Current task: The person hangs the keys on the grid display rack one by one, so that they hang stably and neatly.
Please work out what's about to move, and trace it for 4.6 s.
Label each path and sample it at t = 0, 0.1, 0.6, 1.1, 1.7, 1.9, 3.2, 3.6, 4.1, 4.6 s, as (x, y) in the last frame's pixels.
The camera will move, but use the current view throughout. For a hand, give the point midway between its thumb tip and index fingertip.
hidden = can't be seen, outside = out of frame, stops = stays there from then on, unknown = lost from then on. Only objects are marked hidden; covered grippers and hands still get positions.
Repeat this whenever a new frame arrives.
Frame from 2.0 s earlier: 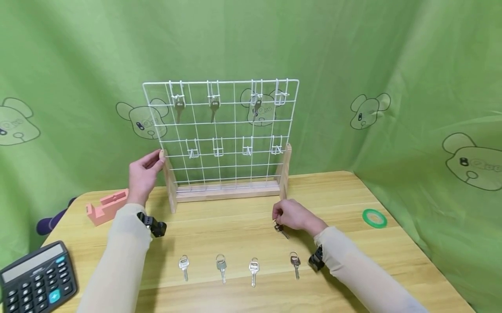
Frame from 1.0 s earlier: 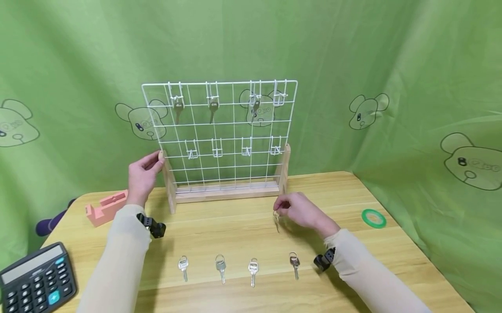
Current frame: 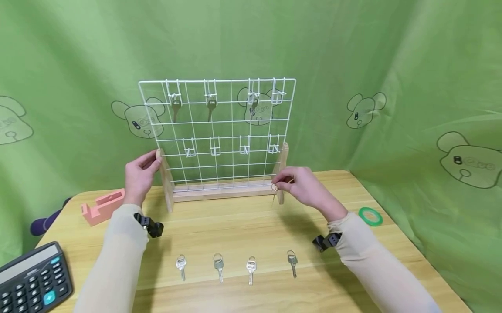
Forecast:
silver key on a ring: (275, 192) (275, 191) (278, 177) (283, 161) (286, 140) (286, 130) (288, 105) (285, 105) (278, 105) (278, 105)
right hand: (286, 184) (287, 182) (290, 168) (295, 153) (299, 130) (300, 121) (303, 94) (300, 94) (299, 109) (285, 146)

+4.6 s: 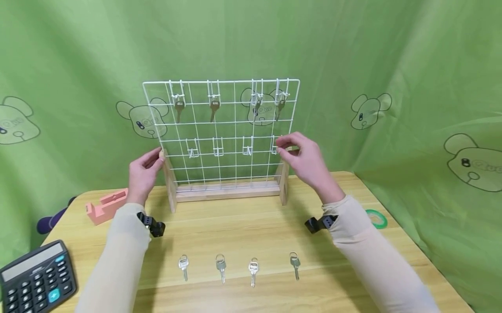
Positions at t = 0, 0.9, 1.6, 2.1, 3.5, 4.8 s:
silver key on a ring: (184, 266) (184, 266) (184, 266) (184, 266) (190, 260) (190, 224)
right hand: (289, 147) (249, 198) (214, 228) (201, 247) (200, 247) (201, 214)

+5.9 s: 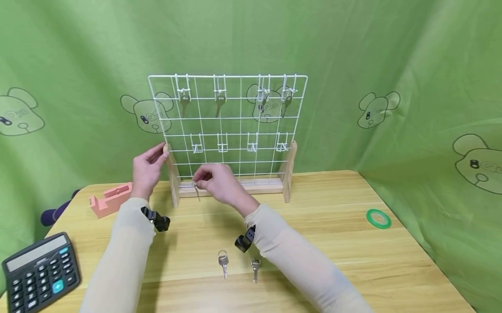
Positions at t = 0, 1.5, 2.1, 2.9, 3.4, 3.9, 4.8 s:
silver key on a ring: (197, 190) (198, 159) (190, 203) (186, 205) (184, 204) (183, 207) (187, 214)
right hand: (209, 182) (210, 152) (212, 157) (202, 201) (199, 203) (196, 205) (199, 209)

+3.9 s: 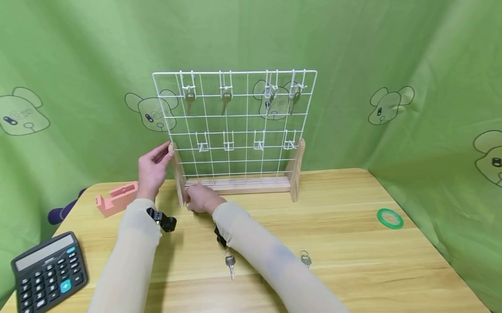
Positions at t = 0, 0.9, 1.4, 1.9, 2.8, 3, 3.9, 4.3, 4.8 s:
silver key on a ring: (189, 207) (193, 214) (194, 202) (200, 206) (203, 190) (204, 188) (204, 164) (203, 158) (205, 158)
right hand: (202, 205) (205, 209) (206, 198) (210, 196) (215, 182) (215, 179) (215, 158) (216, 152) (216, 151)

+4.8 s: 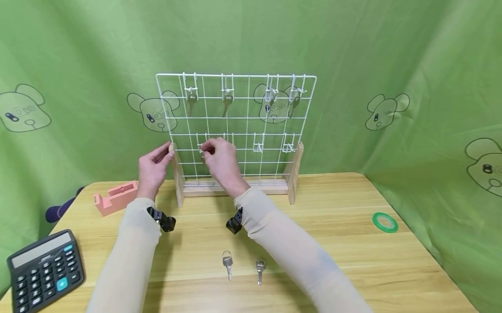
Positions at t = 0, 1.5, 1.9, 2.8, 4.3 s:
right hand: (216, 152) (235, 193) (239, 221) (241, 249) (243, 249)

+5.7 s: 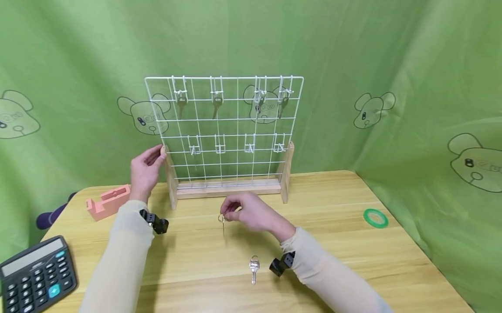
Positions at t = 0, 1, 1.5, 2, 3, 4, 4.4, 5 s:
silver key on a ring: (223, 224) (225, 196) (222, 181) (222, 169) (220, 159) stops
right hand: (236, 215) (239, 187) (237, 171) (238, 160) (237, 154) (241, 172) (249, 194) (264, 230)

